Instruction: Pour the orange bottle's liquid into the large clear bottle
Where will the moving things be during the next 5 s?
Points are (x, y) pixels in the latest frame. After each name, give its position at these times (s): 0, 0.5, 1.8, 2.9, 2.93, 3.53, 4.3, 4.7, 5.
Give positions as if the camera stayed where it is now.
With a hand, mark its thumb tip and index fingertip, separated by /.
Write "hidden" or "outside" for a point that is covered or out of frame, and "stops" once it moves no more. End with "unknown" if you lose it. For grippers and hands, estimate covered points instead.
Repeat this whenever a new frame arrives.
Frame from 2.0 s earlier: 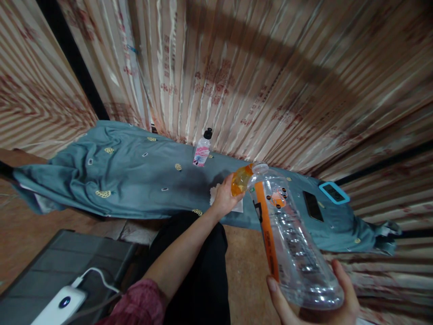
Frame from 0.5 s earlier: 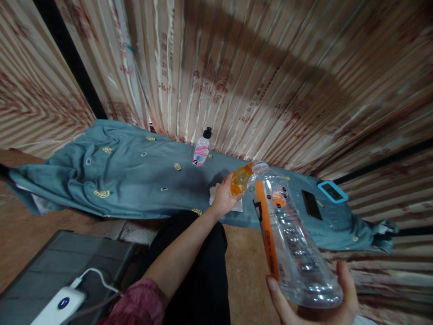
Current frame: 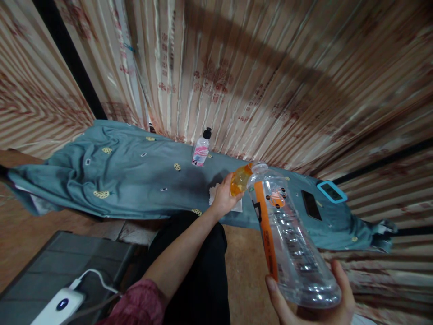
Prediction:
right hand: (261, 272)/(341, 266) (262, 272)/(342, 266) (264, 271)/(338, 265) (265, 273)/(331, 266) (265, 272)/(331, 266) (264, 272)/(330, 265) (267, 267)/(336, 264) stops

